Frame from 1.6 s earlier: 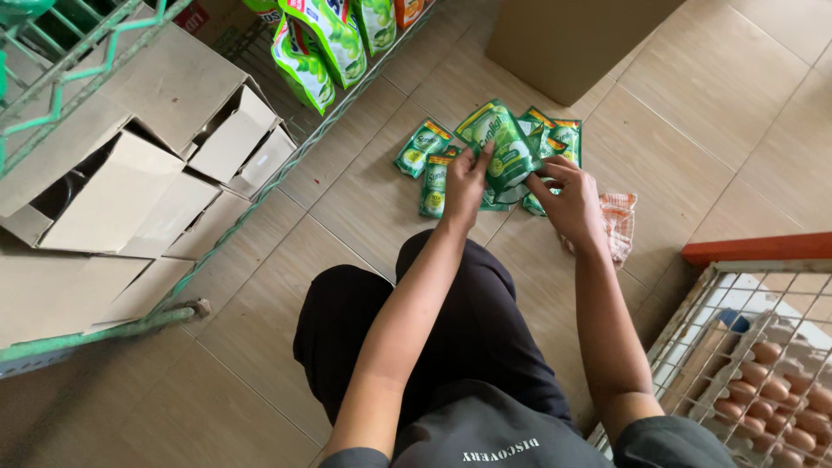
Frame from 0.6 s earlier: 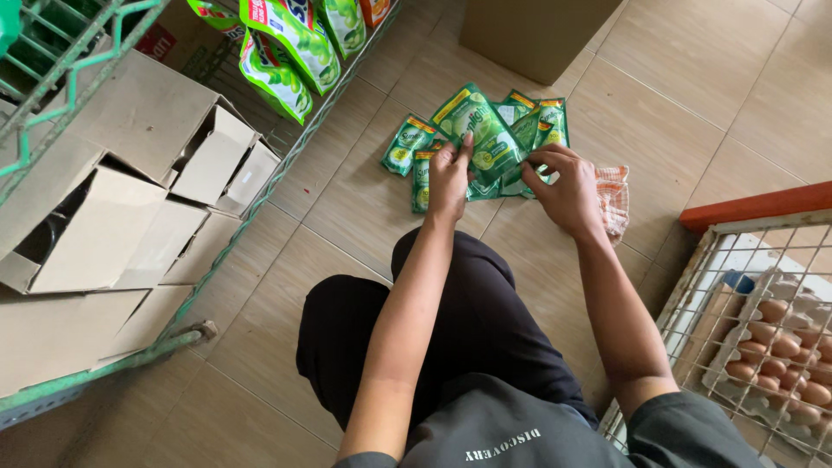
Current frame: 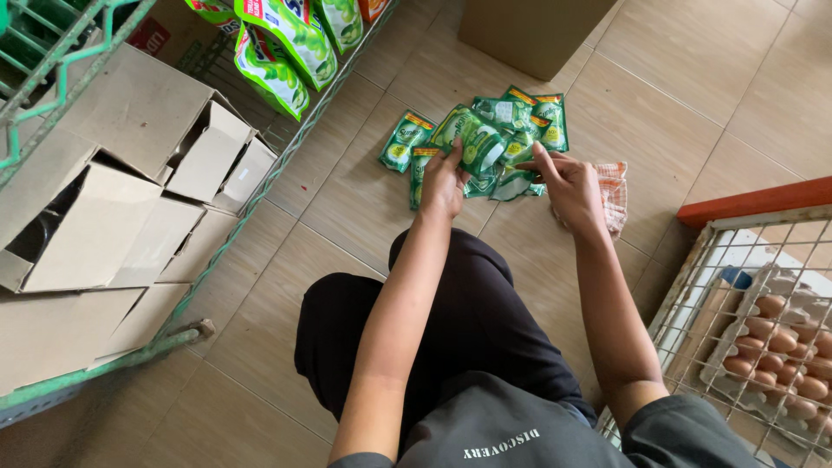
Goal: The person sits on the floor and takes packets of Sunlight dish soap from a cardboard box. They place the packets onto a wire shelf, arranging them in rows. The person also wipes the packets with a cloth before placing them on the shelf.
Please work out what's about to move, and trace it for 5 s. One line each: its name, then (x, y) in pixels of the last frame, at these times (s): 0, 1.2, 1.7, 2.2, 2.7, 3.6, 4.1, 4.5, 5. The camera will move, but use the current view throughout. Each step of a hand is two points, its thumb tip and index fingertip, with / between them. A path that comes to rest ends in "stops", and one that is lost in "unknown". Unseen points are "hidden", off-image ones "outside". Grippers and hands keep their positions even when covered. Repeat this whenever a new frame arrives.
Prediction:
green Sunlight pouch with yellow top band: (471, 139) (473, 139) (386, 120) (337, 83) (170, 110) outside (27, 291) (40, 290) (32, 297)
green Sunlight dish soap pouch: (516, 175) (509, 179) (533, 126) (403, 144) (272, 185) outside outside outside outside
left hand: (456, 141)/(464, 141) (461, 143)/(466, 143) (378, 134)/(383, 130) (329, 124)/(369, 109) (199, 163)/(224, 148) outside/(23, 284) outside/(51, 280) (6, 323)/(61, 279) outside/(60, 285)
right hand: (530, 153)/(523, 164) (510, 169)/(513, 163) (548, 149)/(543, 134) (459, 161)/(459, 134) (291, 175)/(307, 178) outside outside outside outside

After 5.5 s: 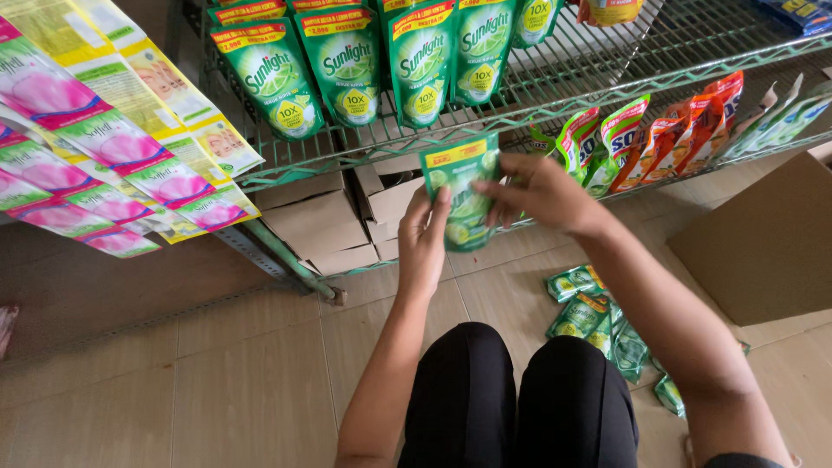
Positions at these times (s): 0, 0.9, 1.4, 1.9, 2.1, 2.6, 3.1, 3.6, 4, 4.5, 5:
green Sunlight pouch with yellow top band: (463, 190) (507, 52) (494, 61) hidden hidden hidden hidden hidden (472, 52) stops
green Sunlight dish soap pouch: hidden hidden hidden (625, 316) (625, 316) (617, 323) (685, 300) (632, 266) (624, 267) (492, 165) (333, 77)
green Sunlight dish soap pouch: hidden hidden hidden (589, 307) (589, 307) (589, 307) (589, 307) (582, 326) (606, 329) (617, 207) (461, 211)
left hand: (447, 190)/(458, 184) (436, 189)/(448, 171) (451, 194)/(464, 178) (593, 223)/(605, 216) (662, 266)/(675, 266) (598, 296)/(602, 295) (641, 308)/(628, 294) (608, 269)/(604, 270) (606, 265)/(602, 280) (469, 169)/(472, 170) (313, 78)/(309, 81)
right hand: (478, 186)/(473, 178) (478, 100)/(527, 65) (469, 103)/(520, 62) (641, 279)/(660, 272) (640, 360)/(651, 361) (602, 335)/(606, 339) (673, 334)/(674, 333) (591, 319)/(607, 317) (607, 313)/(617, 316) (645, 229)/(647, 229) (484, 213)/(488, 203)

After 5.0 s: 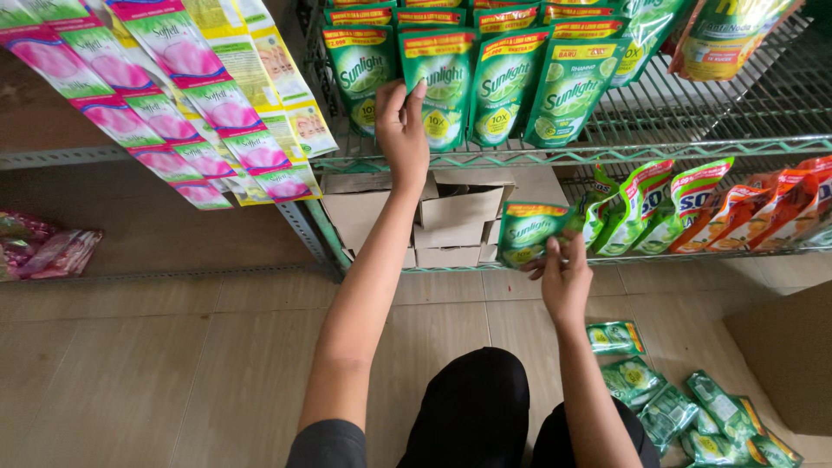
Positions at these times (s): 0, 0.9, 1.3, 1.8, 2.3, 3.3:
green Sunlight dish soap pouch: (438, 88) (431, 82) (432, 79) (431, 70) (433, 78) (433, 78)
green Sunlight dish soap pouch: (530, 234) (520, 222) (504, 187) (490, 199) (518, 106) (430, 82)
left hand: (421, 86)/(416, 88) (452, 128)/(405, 89) (449, 128)/(403, 84) (442, 117)/(405, 74) (422, 129)/(383, 86) (423, 126)/(404, 118)
right hand: (551, 241)/(558, 231) (539, 235)/(542, 228) (524, 193)/(526, 186) (509, 203)/(510, 194) (534, 126)/(545, 113) (457, 159)/(464, 128)

